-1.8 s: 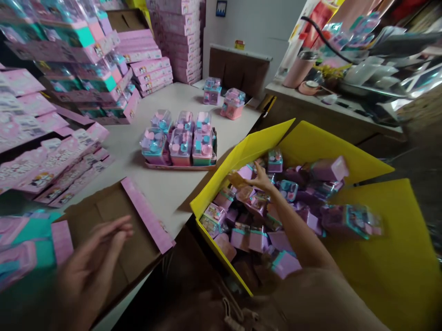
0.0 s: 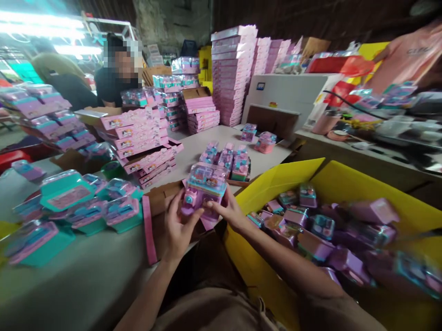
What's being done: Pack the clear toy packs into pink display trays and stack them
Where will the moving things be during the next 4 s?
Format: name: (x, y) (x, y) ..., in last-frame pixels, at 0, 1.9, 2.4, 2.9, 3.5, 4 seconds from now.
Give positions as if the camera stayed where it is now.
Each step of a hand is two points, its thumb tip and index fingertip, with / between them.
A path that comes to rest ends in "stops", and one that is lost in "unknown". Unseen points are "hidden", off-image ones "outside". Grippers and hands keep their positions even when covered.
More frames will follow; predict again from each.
purple toy pack: (205, 188) (276, 143) stops
purple toy pack: hidden hidden hidden (317, 214) (182, 228) (171, 233)

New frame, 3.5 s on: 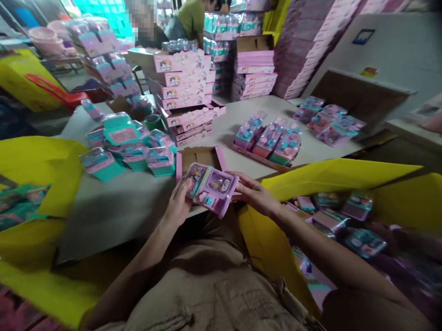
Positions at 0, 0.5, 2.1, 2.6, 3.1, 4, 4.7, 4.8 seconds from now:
pink cardboard display tray: (199, 162) (199, 162) (199, 162) (199, 162) (199, 162) (199, 162) (216, 190) (216, 191)
purple toy pack: (211, 188) (199, 190) hidden (213, 156) stops
purple toy pack: hidden hidden hidden (307, 215) (327, 225) (235, 171) (192, 155) (192, 156)
left hand: (192, 179)/(195, 177) (193, 193)/(191, 182) unknown
right hand: (236, 184)/(225, 173) (215, 200)/(209, 176) (252, 167)/(253, 162) (305, 223)/(327, 225) (332, 218)/(338, 212) (249, 168)/(243, 144) (193, 157)/(189, 138) (194, 159)/(188, 142)

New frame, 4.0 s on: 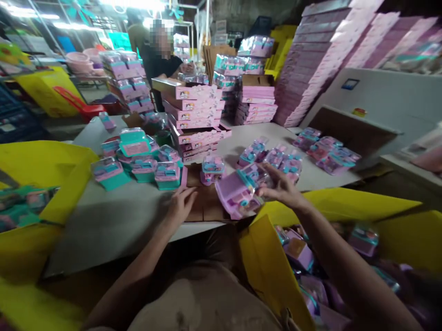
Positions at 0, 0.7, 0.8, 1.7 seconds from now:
pink cardboard display tray: (206, 200) (216, 207) (216, 208) (216, 211)
purple toy pack: (240, 191) (198, 171) (198, 172) (202, 179)
left hand: (199, 194)/(198, 190) (184, 200)/(187, 201) (185, 201)/(187, 200) (187, 196)/(187, 197)
right hand: (255, 189)/(249, 166) (200, 173)/(197, 155) (200, 175)/(196, 159) (199, 180)/(191, 165)

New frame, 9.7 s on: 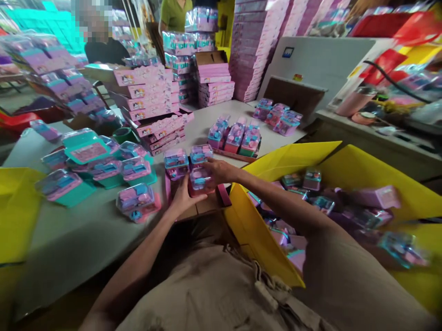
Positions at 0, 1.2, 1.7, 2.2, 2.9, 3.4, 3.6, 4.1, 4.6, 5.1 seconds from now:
coral pink toy pack: (137, 202) (137, 202) (160, 204) (172, 180) (170, 192) (181, 181) stops
left hand: (203, 193)/(190, 174) (146, 208)/(133, 183) (134, 196)/(145, 193) unknown
right hand: (210, 184)/(202, 167) (223, 158)/(218, 155) (171, 202)/(137, 172) (185, 191)/(168, 156) (186, 193)/(171, 179) (186, 187)/(179, 168) (180, 187)/(172, 169) (201, 181)/(196, 164) (195, 180)/(190, 155) (164, 191)/(158, 185)

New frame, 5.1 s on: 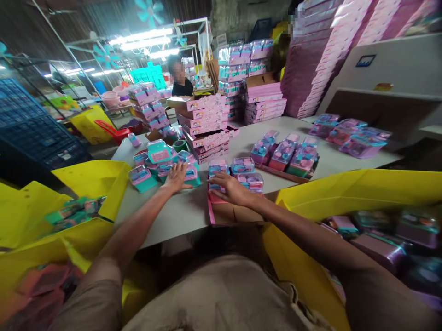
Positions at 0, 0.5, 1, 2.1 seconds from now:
teal toy pack: (188, 174) (183, 176) (230, 187) (252, 194)
left hand: (191, 187)/(189, 168) (178, 189)/(176, 164) (213, 200)/(215, 181) (242, 209)/(235, 192)
right hand: (209, 191)/(205, 186) (215, 168)/(211, 174) (234, 182)/(231, 169) (260, 201)/(259, 182)

